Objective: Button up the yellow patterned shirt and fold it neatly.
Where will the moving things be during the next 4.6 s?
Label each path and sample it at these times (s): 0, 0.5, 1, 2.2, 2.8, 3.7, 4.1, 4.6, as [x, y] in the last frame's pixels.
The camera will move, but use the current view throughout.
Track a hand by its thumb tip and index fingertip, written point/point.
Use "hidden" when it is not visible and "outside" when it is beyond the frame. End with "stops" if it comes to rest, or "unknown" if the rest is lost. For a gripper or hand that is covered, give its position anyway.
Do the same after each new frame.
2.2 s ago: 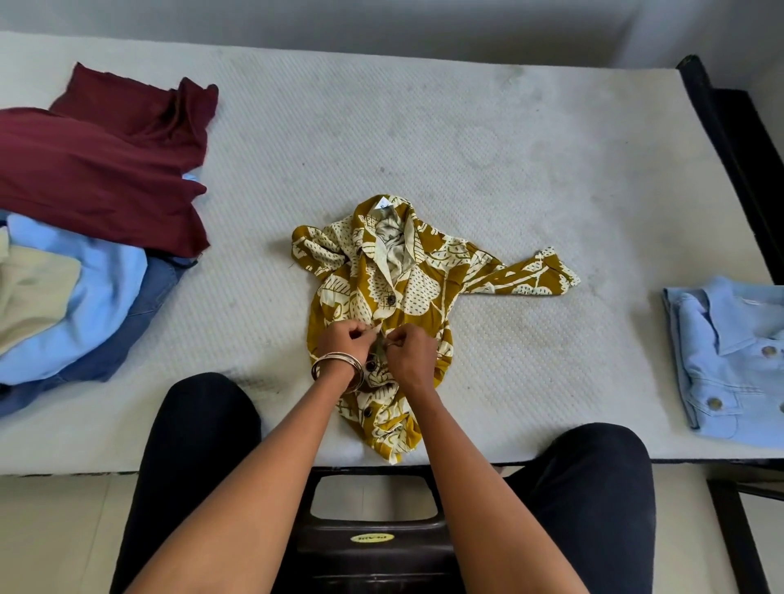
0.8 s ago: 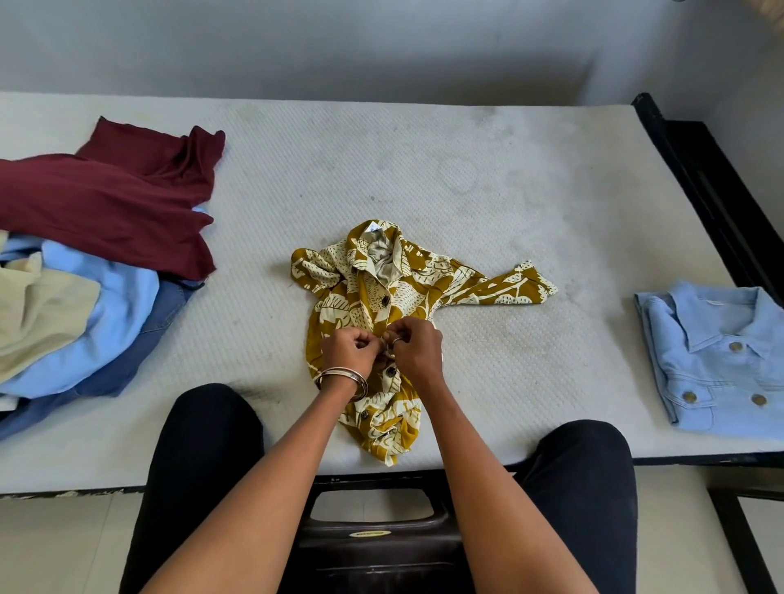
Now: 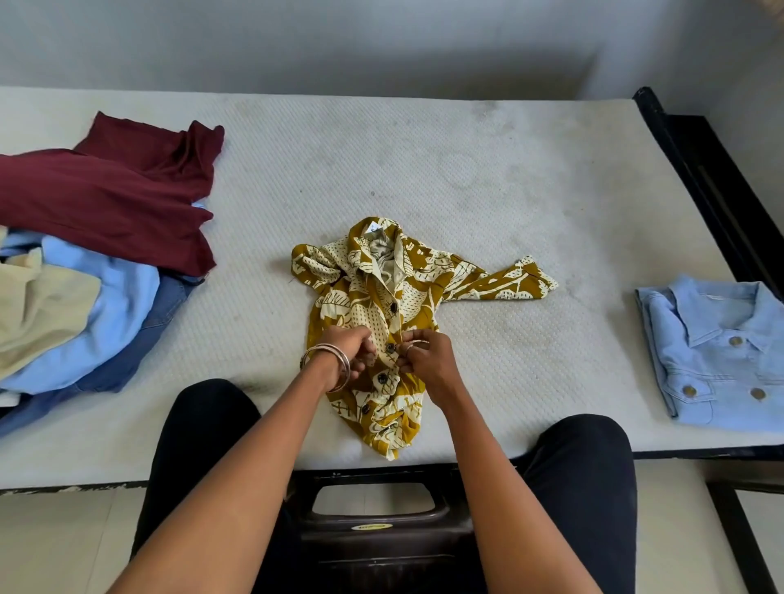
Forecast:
yellow floral patterned shirt: [383, 325] [385, 345] [388, 331] [387, 339] [383, 300] [408, 288] [408, 318] [408, 308]
left hand: [370, 336]/[373, 348] [326, 307]/[331, 282] [344, 266]/[347, 267] [356, 264]/[341, 264] [344, 210]/[356, 166] [276, 372]/[300, 344] [312, 406]/[316, 372] [311, 251]/[304, 249]
right hand: [406, 351]/[401, 346] [434, 322]/[436, 318] [451, 260]/[442, 259] [443, 255]/[446, 257] [457, 206]/[461, 153] [487, 353]/[472, 347] [489, 406]/[471, 393] [498, 264]/[495, 260]

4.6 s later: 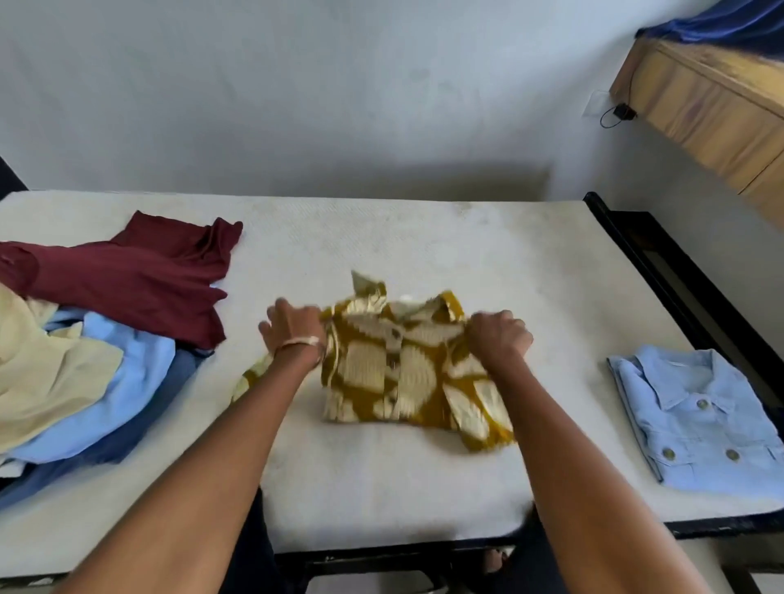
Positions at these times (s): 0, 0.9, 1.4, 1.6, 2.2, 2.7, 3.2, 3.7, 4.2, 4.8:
yellow floral patterned shirt: [402, 371] [373, 305] [372, 363] [375, 362] [377, 376] [376, 375] [379, 380] [363, 381] [360, 373] [358, 376]
left hand: [318, 321]/[311, 320] [291, 363]/[291, 342] [293, 440]/[283, 423] [335, 408]/[337, 407] [436, 495]/[410, 501] [425, 480]/[447, 446] [408, 425]/[421, 420] [323, 369]/[324, 372] [424, 345]/[407, 339] [397, 364]/[385, 370]
right hand: [478, 331]/[476, 328] [464, 372]/[449, 355] [462, 446]/[451, 447] [476, 400]/[488, 395] [493, 415]/[492, 416] [486, 403]/[493, 407] [481, 387]/[485, 378] [382, 413]/[383, 401] [422, 298]/[425, 289] [424, 337]/[434, 330]

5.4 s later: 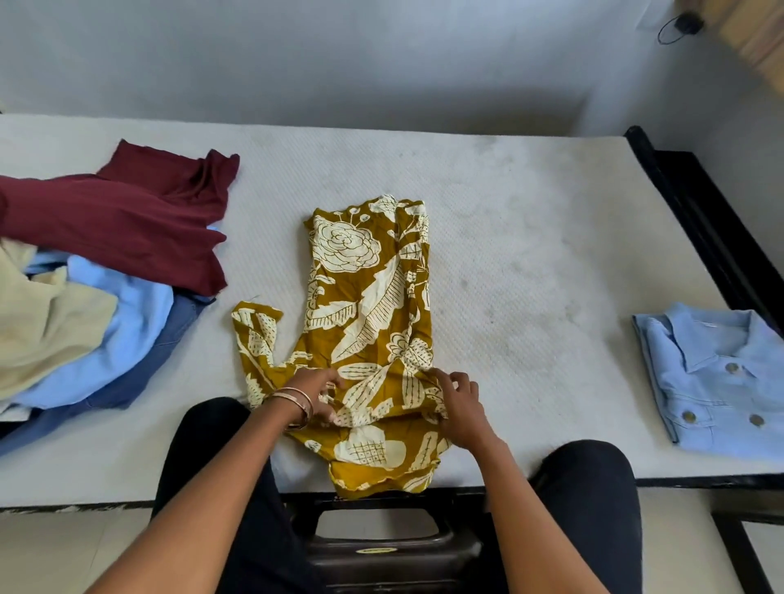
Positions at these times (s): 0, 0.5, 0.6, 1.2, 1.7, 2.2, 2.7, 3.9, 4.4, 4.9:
left hand: [332, 423]/[339, 394] [350, 308]/[352, 300] [371, 274]/[365, 270] [409, 353]/[420, 327] [313, 346]/[299, 331] [301, 338]/[300, 329] [356, 353]/[356, 334] [365, 326]/[356, 310] [305, 358]/[287, 367] [382, 414]/[402, 391]
right hand: [426, 414]/[432, 370] [436, 431]/[430, 426] [441, 430]/[435, 429] [421, 342]/[423, 321] [361, 300]/[364, 283] [298, 285]/[313, 265] [347, 271]/[355, 254] [363, 254]/[364, 240] [310, 356]/[310, 352] [424, 359]/[408, 347]

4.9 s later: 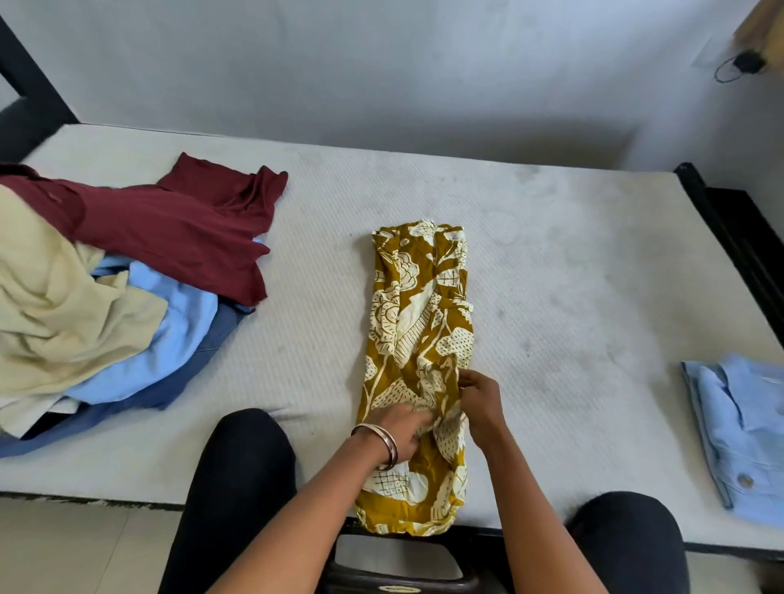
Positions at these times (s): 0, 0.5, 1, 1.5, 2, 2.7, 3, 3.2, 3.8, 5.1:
yellow floral patterned shirt: [416, 370] [417, 369] [415, 370] [415, 371] [418, 345] [419, 350] [420, 346] [420, 341] [424, 326] [416, 392]
left hand: [412, 443]/[434, 420] [406, 471]/[393, 412] [370, 418]/[371, 418] [367, 360]/[349, 368] [396, 283]/[386, 283] [412, 302]/[403, 277] [398, 253]/[406, 247] [406, 245]/[400, 225] [412, 232]/[409, 221] [374, 388]/[348, 389]
right hand: [458, 389]/[443, 376] [464, 373]/[462, 351] [407, 319]/[412, 308] [425, 303]/[432, 303] [384, 258]/[390, 242] [416, 288]/[409, 265] [461, 253]/[468, 243] [452, 240]/[469, 244] [463, 250]/[459, 234] [472, 400]/[478, 413]

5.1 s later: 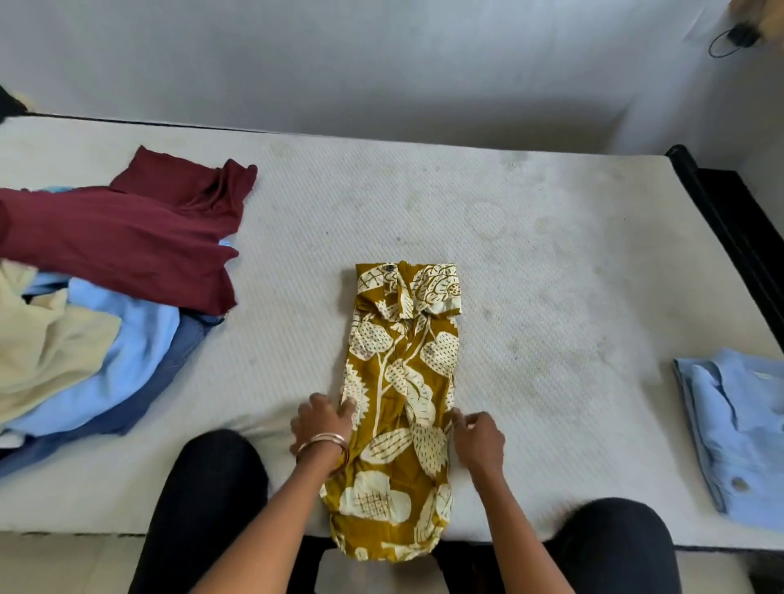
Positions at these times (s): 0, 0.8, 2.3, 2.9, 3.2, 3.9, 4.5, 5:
yellow floral patterned shirt: [398, 404] [400, 441] [400, 329] [407, 350] [439, 394] outside outside outside
left hand: [352, 402]/[326, 403] [350, 493]/[350, 493] [360, 274]/[346, 273] [374, 341]/[368, 357] [397, 359]/[389, 354] outside/[761, 369] outside/[743, 427] [708, 440]/[702, 428]
right hand: [457, 410]/[464, 423] [438, 483]/[440, 490] [447, 302]/[461, 291] [454, 358]/[444, 372] [475, 383]/[471, 374] outside outside outside

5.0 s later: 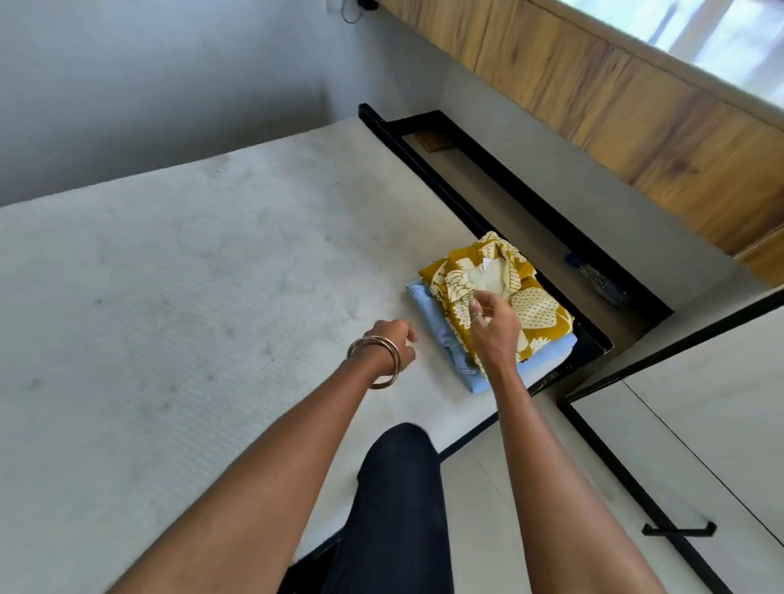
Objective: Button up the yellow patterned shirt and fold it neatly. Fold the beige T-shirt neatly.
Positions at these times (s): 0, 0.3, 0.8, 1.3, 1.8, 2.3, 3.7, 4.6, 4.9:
yellow floral patterned shirt: [500, 300] [475, 349] stops
left hand: [413, 349]/[413, 340] [231, 397]/[248, 391] outside outside outside unknown
right hand: [471, 304]/[473, 295] [282, 321]/[270, 314] outside outside outside outside outside outside unknown

